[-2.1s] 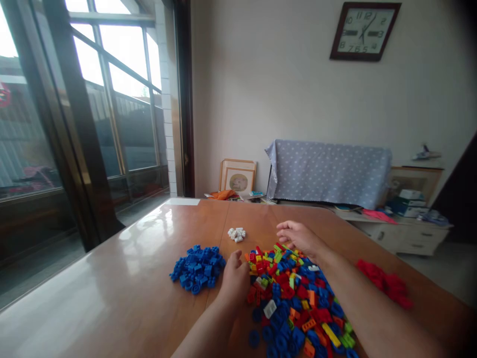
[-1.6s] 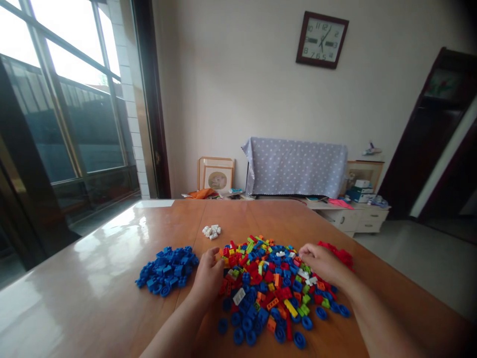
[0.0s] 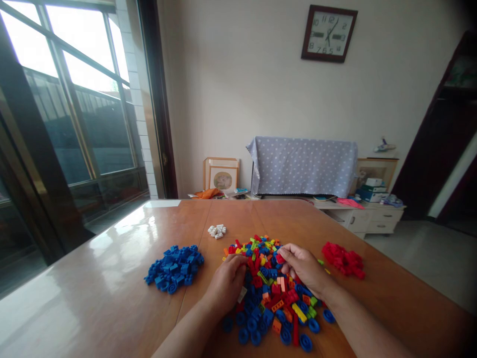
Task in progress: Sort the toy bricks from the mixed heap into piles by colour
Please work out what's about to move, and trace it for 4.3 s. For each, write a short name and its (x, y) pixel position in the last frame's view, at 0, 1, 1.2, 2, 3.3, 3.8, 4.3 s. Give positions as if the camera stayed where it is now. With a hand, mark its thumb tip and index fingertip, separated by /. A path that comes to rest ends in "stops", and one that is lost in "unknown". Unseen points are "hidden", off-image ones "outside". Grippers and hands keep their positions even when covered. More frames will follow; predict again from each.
small red brick: (280, 259) (344, 242) (341, 246) hidden hidden hidden hidden
small red brick: hidden hidden hidden hidden (260, 263) (335, 253) hidden
left hand: (245, 266)/(252, 264) (245, 264)/(247, 261) (244, 263)/(246, 260) (244, 268)/(243, 256) (253, 272)/(252, 265) (251, 267)/(251, 270) (251, 266)/(250, 268)
right hand: (282, 250)/(280, 258) (345, 238)/(345, 237) (342, 244)/(343, 242) (293, 248)/(286, 244) (266, 262)/(261, 254) (338, 259)/(333, 251) unknown

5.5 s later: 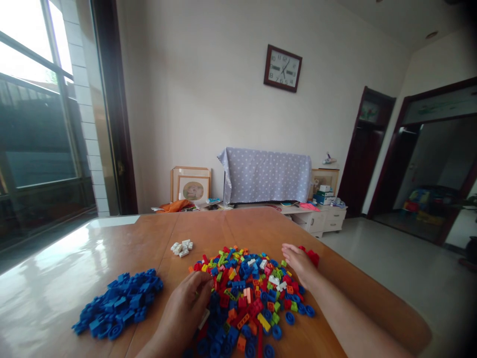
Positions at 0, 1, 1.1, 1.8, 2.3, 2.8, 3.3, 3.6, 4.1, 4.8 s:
left hand: (213, 283)/(212, 289) (211, 282)/(212, 287) (212, 283)/(213, 286) (229, 313)/(226, 278) (219, 291)/(224, 276) (220, 284)/(225, 278) (223, 282)/(222, 274) (214, 263)/(213, 259) unknown
right hand: (285, 249)/(282, 245) (276, 247)/(272, 246) (274, 247)/(270, 246) (238, 288)/(233, 276) (255, 274)/(247, 271) (264, 255)/(257, 252) (267, 259)/(264, 264) (265, 262)/(265, 268) (264, 265)/(264, 271) (260, 269)/(260, 275)

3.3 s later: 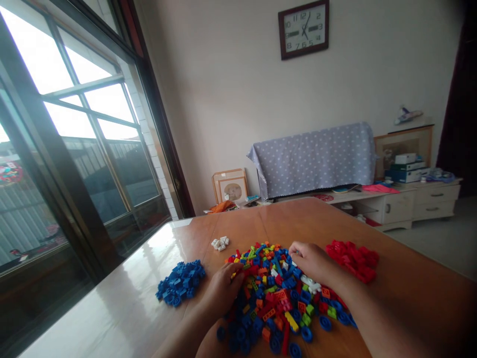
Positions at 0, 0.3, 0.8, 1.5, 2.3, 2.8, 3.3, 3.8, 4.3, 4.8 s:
red rectangular brick: hidden hidden hidden (280, 296) (284, 300) (279, 283) (315, 261) (345, 243) hidden hidden
left hand: (245, 274)/(247, 267) (237, 256)/(239, 253) unknown
right hand: (294, 255)/(292, 259) (292, 257)/(293, 264) (290, 260)/(292, 267) (286, 264)/(287, 270) (287, 313)/(282, 298) (289, 288)/(275, 281) (300, 245)/(301, 250) (344, 238)/(342, 234) (308, 238)/(306, 240) (279, 271)/(279, 276)

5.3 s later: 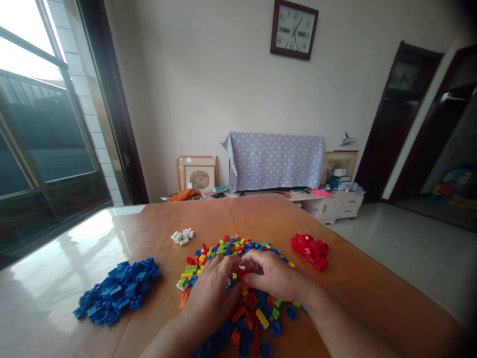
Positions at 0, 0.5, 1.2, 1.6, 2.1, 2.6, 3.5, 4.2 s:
small red brick: (241, 274) (305, 235) hidden hidden hidden hidden hidden hidden
left hand: (240, 282)/(244, 267) (235, 274)/(240, 268) (227, 270)/(231, 266) (230, 279)/(231, 258) (230, 277)/(235, 273) (230, 278)/(234, 275) (204, 266)/(206, 258) (231, 280)/(236, 270)
right hand: (245, 280)/(240, 270) (304, 233)/(304, 231) (290, 232)/(284, 225) (246, 272)/(241, 256) (254, 264)/(242, 247) (259, 244)/(255, 235) (263, 247)/(259, 235) (239, 273)/(238, 262)

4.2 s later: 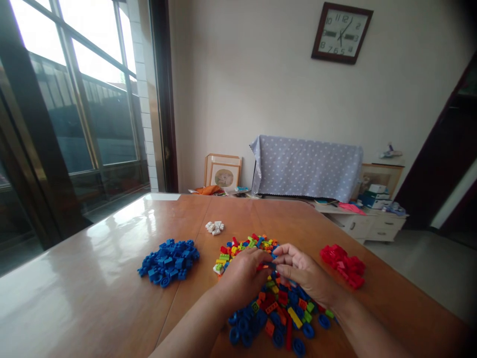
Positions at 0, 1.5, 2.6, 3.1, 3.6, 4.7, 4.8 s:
small blue brick: (271, 265) (270, 271) (270, 272) (267, 261) (268, 263) (272, 276) (272, 275)
left hand: (270, 271)/(274, 264) (272, 280)/(267, 288) (274, 279)/(266, 289) (268, 266)/(266, 272) (270, 271)/(269, 276) (271, 286)/(268, 278) (271, 285)/(268, 275)
right hand: (279, 266)/(275, 257) (276, 279)/(275, 288) (278, 276)/(275, 288) (282, 264)/(273, 272) (282, 261)/(276, 273) (279, 263)/(273, 266) (276, 268)/(273, 272)

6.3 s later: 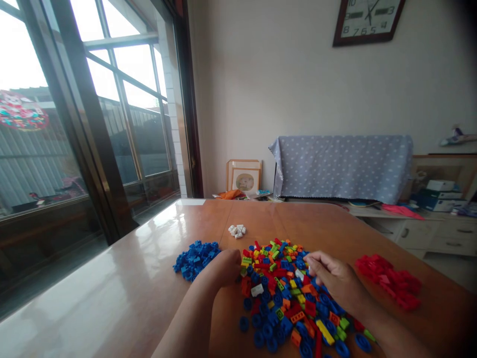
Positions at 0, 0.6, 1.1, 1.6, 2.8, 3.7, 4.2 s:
right hand: (309, 259)/(306, 265) (311, 259)/(308, 265) (317, 254)/(312, 258) (328, 244)/(325, 242) (291, 265)/(281, 260) (302, 270)/(306, 274) (311, 237)/(313, 240)

